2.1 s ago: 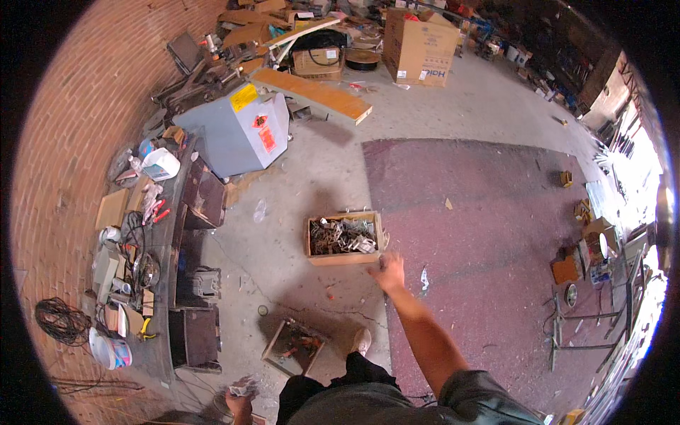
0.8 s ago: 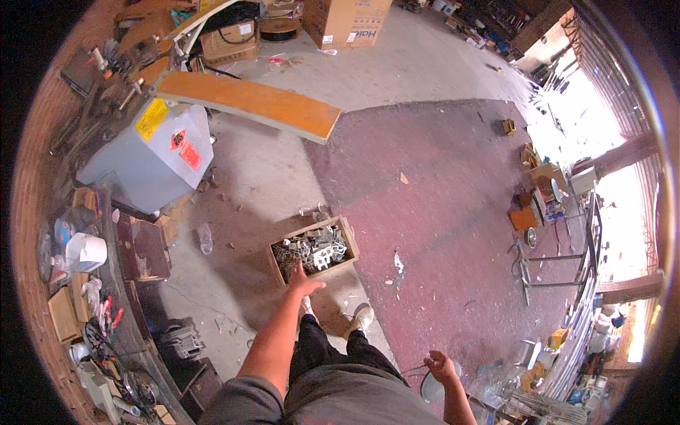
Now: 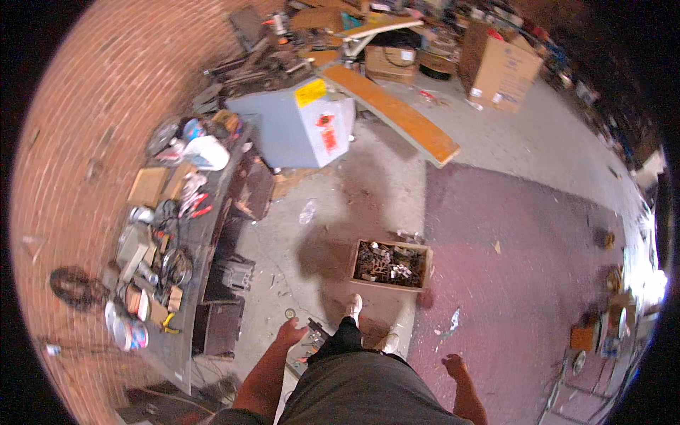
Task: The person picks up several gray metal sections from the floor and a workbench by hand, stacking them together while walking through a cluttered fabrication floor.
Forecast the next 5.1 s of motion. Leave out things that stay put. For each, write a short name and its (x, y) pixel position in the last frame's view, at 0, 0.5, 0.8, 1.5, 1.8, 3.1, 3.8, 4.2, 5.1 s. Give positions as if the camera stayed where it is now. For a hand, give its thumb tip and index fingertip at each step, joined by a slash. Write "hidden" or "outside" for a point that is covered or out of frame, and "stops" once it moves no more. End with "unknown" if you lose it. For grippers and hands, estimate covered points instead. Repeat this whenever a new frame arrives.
left hand: (307, 328)/(298, 319) (294, 349)/(287, 350) (284, 303)/(277, 298) (293, 359)/(289, 362) (305, 346)/(299, 343) (295, 363)/(289, 366) (288, 399)/(294, 403) (297, 396)/(300, 398) (264, 368)/(263, 367)
right hand: (439, 361)/(442, 359) (444, 325)/(442, 321) (414, 317)/(419, 311) (398, 263)/(401, 255) (377, 250)/(379, 244) (362, 247)/(366, 245) (303, 278)/(302, 274) (332, 281)/(333, 275) (372, 295)/(378, 295)

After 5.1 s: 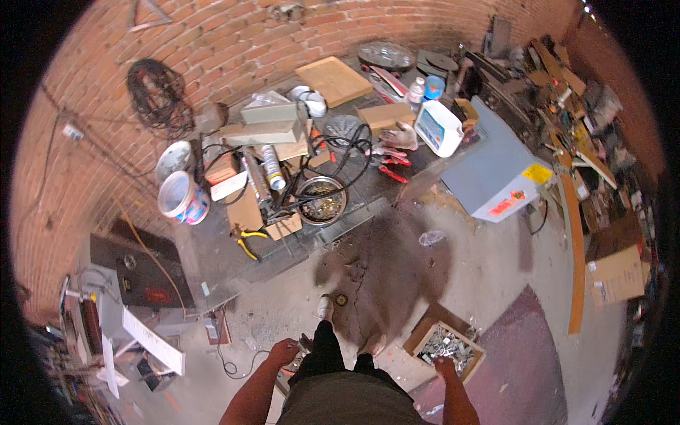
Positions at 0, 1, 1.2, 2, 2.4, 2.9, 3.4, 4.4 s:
stack of gray metal sections: (337, 232) (337, 232) (337, 232) (332, 226) (338, 238) (351, 264) (356, 273) (356, 273)
black bucket: hidden hidden (332, 229) (331, 227) (337, 241) (347, 268) (347, 280) (347, 280)
left hand: (302, 351)/(298, 346) (339, 278)/(339, 278) (335, 263)/(334, 262) (325, 242)/(331, 243) (338, 258)/(342, 257) (373, 296)/(368, 290) (379, 304)/(380, 302) (345, 252)/(342, 249)
right hand: (433, 359)/(434, 361) (363, 313)/(364, 314) (368, 299)/(368, 301) (385, 287)/(386, 286) (383, 283)/(383, 279) (379, 278)/(380, 276) (371, 273)/(374, 267) (354, 275)/(355, 269)

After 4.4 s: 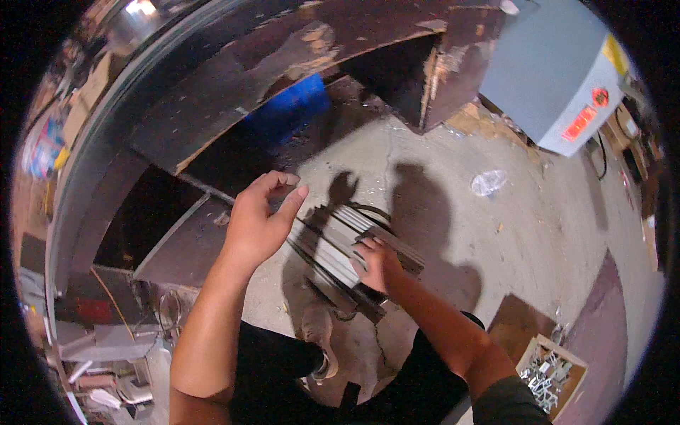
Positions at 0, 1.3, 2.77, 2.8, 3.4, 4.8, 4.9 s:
gray aluminum profile section: (327, 255) (310, 261) (431, 226) (437, 225) (480, 223) (466, 252) (466, 252)
gray aluminum profile section: (338, 285) (338, 285) (338, 285) (338, 285) (338, 285) (327, 307) (328, 306)
left hand: (301, 191)/(295, 186) (291, 185)/(282, 189) (332, 163)/(325, 164) (333, 163)/(326, 163) (331, 170)/(319, 174) (314, 183)/(305, 188) (315, 183)/(306, 185)
right hand: (354, 262)/(355, 247) (337, 290)/(337, 284) (449, 245)/(440, 234) (453, 243)/(445, 232) (485, 230)/(483, 222) (367, 323)/(374, 322) (375, 320)/(377, 325)

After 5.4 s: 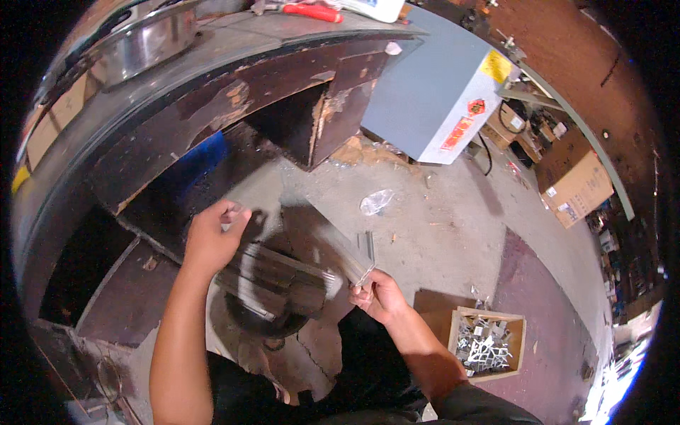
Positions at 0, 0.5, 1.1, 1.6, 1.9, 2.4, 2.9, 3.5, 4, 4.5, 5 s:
gray aluminum profile section: (365, 250) (365, 250) (365, 250) (365, 250) (365, 250) (365, 250) (370, 266) (379, 250) (338, 174) (299, 190) (316, 179)
gray aluminum profile section: (326, 238) (390, 228) (391, 267) (374, 330) (367, 336) (365, 330) (364, 341) (376, 331) (388, 284) (378, 271) (373, 283)
left hand: (249, 214)/(239, 214) (262, 215)/(255, 215) (257, 234)/(252, 233) (280, 248)/(275, 246) (280, 249)/(276, 246) (275, 255)/(272, 251) (277, 268)/(273, 262) (314, 278)/(309, 270) (358, 247)/(340, 224) (343, 219)/(338, 217) (361, 224)/(349, 214)
right hand: (365, 269)/(358, 275) (404, 250)/(395, 253) (395, 284)/(393, 287) (371, 366)/(379, 362) (369, 375)/(377, 369) (367, 359)/(376, 354) (363, 303)/(369, 304) (375, 289)/(381, 294) (372, 255)/(382, 249) (357, 246)/(366, 231) (372, 260)/(378, 244)

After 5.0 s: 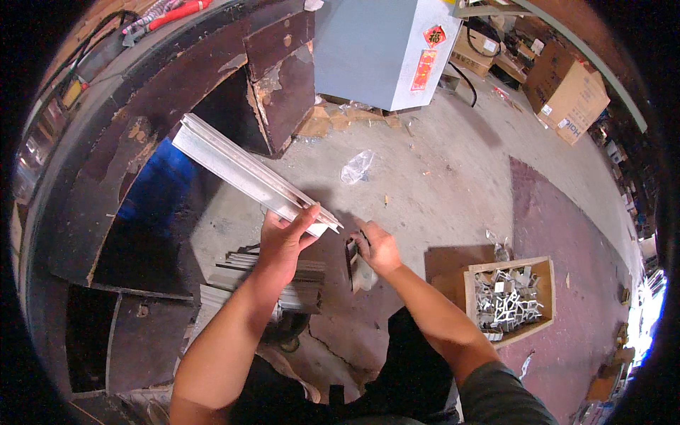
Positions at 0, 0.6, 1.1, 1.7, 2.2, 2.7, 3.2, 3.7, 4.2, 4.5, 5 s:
gray aluminum profile section: (253, 175) (239, 176) (215, 177) (230, 205) (225, 225) (224, 227) (223, 228) (220, 228) (219, 237) stops
gray aluminum profile section: (360, 266) (356, 271) (334, 241) (385, 241) (383, 250) (384, 254) (380, 254) (376, 255) stops
left hand: (314, 210)/(304, 200) (300, 217)/(293, 201) (266, 216)/(268, 191) (272, 246)/(280, 189) (279, 264)/(279, 201) (276, 268)/(279, 203) (274, 268)/(279, 206) (272, 268)/(274, 207) (275, 277)/(276, 213) (275, 279)/(274, 216) (269, 277)/(271, 212)
right hand: (356, 238)/(357, 219) (353, 271)/(350, 249) (333, 253)/(333, 228) (352, 242)/(353, 216) (346, 253)/(347, 223) (346, 256)/(348, 226) (344, 260)/(343, 227) (341, 261)/(340, 228) (344, 259)/(343, 231) (344, 261)/(342, 232) (340, 268)/(337, 231)

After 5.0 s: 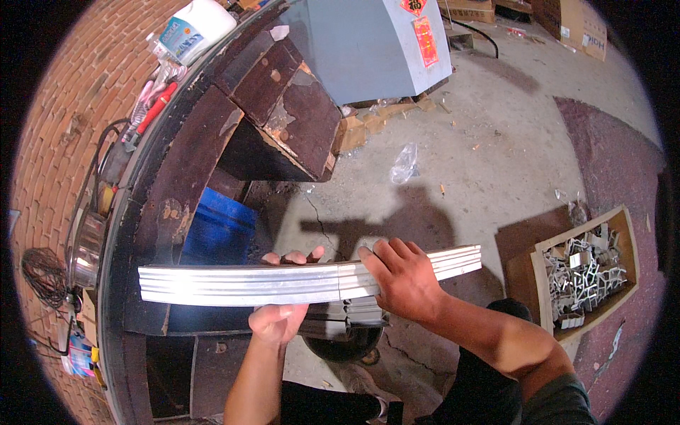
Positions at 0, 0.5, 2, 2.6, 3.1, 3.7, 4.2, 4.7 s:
gray aluminum profile section: (238, 285) (241, 284) (235, 288) (235, 288) (256, 272) (290, 258) (314, 253) (335, 261)
gray aluminum profile section: (411, 271) (413, 270) (409, 273) (411, 274) (411, 253) (411, 221) (456, 194) (474, 181)
left hand: (288, 313)/(280, 255) (290, 311)/(284, 253) (282, 315)/(277, 257) (283, 316)/(277, 257) (321, 290)/(308, 258) (351, 287)/(326, 258) (314, 264)/(314, 248) (335, 270)/(324, 251)
right hand: (381, 285)/(361, 251) (384, 282)/(366, 252) (379, 287)/(359, 254) (379, 286)/(361, 255) (398, 254)/(391, 227) (406, 231)/(410, 212) (469, 141)/(461, 129) (538, 115)/(502, 87)

